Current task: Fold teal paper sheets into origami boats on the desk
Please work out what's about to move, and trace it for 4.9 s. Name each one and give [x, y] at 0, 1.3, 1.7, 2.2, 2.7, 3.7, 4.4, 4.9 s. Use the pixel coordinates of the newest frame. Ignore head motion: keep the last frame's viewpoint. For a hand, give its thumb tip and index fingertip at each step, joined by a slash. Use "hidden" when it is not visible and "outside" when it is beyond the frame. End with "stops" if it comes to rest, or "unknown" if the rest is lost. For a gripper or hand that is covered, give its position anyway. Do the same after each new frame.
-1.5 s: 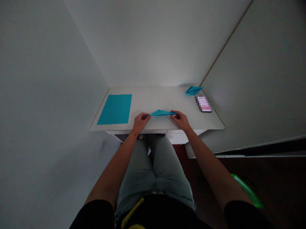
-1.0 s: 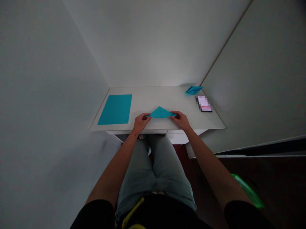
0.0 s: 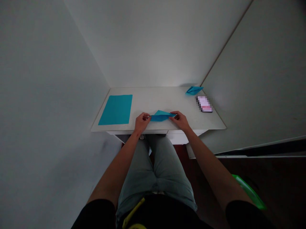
folded teal paper boat: [161, 116] [161, 121] [159, 122] [162, 124] [161, 118] [162, 118] [163, 118] [162, 115]
left hand: [151, 117]/[150, 116] [155, 120]/[155, 117] [154, 121]/[157, 116] [157, 127]/[160, 125] [155, 116]/[156, 115] [155, 117]/[157, 115] [158, 120]/[157, 115] [158, 119]/[156, 118]
right hand: [169, 117]/[170, 114] [165, 119]/[163, 118] [164, 122]/[160, 118] [167, 125]/[164, 124] [168, 116]/[166, 115] [167, 116]/[166, 115] [169, 115]/[168, 115] [164, 116]/[166, 116]

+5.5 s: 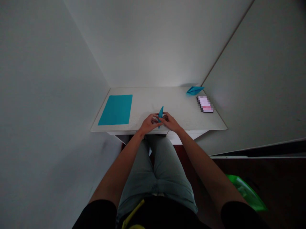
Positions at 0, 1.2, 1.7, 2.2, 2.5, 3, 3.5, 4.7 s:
folded teal paper boat: [161, 115] [160, 115] [160, 118] [160, 113] [160, 113] [159, 115] [159, 118] [180, 95]
left hand: [162, 124]/[159, 118] [157, 118]/[156, 117] [156, 116]/[158, 117] [151, 111]/[149, 115] [153, 113]/[149, 114] [154, 112]/[152, 117] [152, 112]/[151, 115] [139, 120]/[137, 116]
right hand: [159, 119]/[159, 114] [164, 116]/[164, 116] [163, 117]/[163, 118] [169, 111]/[171, 114] [168, 112]/[171, 113] [169, 111]/[170, 117] [166, 124]/[166, 122] [177, 113]/[178, 108]

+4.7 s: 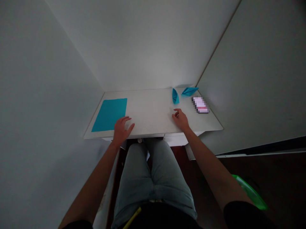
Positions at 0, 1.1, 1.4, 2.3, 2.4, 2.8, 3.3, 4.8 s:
teal paper sheet: [110, 114] [152, 127] [151, 123] [151, 118] [150, 118] [153, 125] [154, 119] [153, 121]
left hand: [134, 124]/[132, 120] [151, 134]/[148, 122] [139, 136]/[134, 122] [147, 131]/[146, 123] [148, 134]/[147, 124] [146, 138]/[146, 122] [145, 125]/[145, 124] [150, 129]/[147, 121]
right hand: [173, 115]/[174, 110] [166, 129]/[163, 127] [166, 125]/[169, 129] [154, 125]/[150, 118] [156, 123]/[152, 117] [162, 138]/[156, 125] [162, 123]/[163, 113] [153, 136]/[153, 124]

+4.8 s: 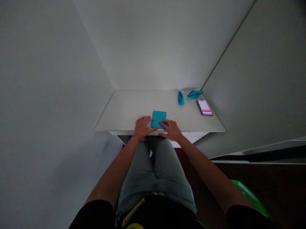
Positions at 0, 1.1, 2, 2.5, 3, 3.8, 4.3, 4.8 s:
teal paper sheet: [159, 120] [152, 117] [159, 119] [162, 120] [163, 118] [162, 120] [161, 122] [160, 122]
left hand: [156, 127]/[153, 119] [142, 119]/[141, 112] [155, 130]/[155, 121] [156, 124]/[155, 120] [162, 125]/[162, 122] [161, 132]/[161, 123] [156, 131]/[157, 124] [155, 123]/[155, 124]
right hand: [158, 133]/[159, 122] [159, 132]/[159, 125] [167, 118]/[165, 118] [166, 123]/[165, 120] stops

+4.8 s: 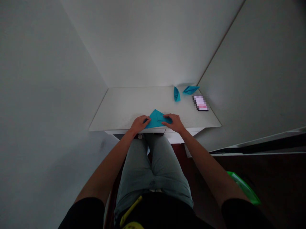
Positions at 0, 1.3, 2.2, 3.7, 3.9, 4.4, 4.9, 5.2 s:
teal paper sheet: [156, 119] [157, 119] [159, 117] [158, 118] [159, 120] [159, 128] stops
left hand: [151, 121]/[151, 121] [151, 118]/[151, 119] [157, 117]/[158, 114] [148, 117]/[145, 112] [148, 120]/[147, 114] [145, 129]/[149, 125] [146, 128]/[147, 128] [147, 126]/[148, 124]
right hand: [161, 123]/[162, 117] [165, 120]/[163, 118] [163, 122]/[159, 116] [167, 115]/[167, 113] [167, 117]/[167, 111] [170, 130]/[165, 125] [171, 129]/[167, 126] [168, 125]/[167, 124]

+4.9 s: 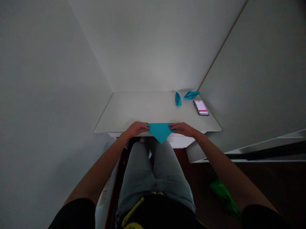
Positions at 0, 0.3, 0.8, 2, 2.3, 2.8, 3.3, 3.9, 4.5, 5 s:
teal paper sheet: [160, 131] [160, 131] [161, 130] [161, 134] [159, 115] [159, 116] [159, 117] [160, 120] [159, 122] [159, 123]
left hand: [149, 130]/[149, 131] [149, 129]/[150, 127] [149, 129]/[147, 124] [150, 132]/[151, 130] [150, 119]/[148, 118] [151, 121]/[150, 120] [151, 120]/[149, 120] [153, 122]/[151, 123] [153, 125]/[152, 118] [153, 124]/[153, 121]
right hand: [172, 132]/[169, 129] [170, 128]/[168, 127] [170, 128]/[169, 123] [172, 131]/[171, 130] [170, 119]/[171, 117] [169, 120]/[168, 117] [169, 118]/[169, 117] [168, 118]/[169, 117] [165, 125]/[160, 121] [165, 124]/[163, 123]

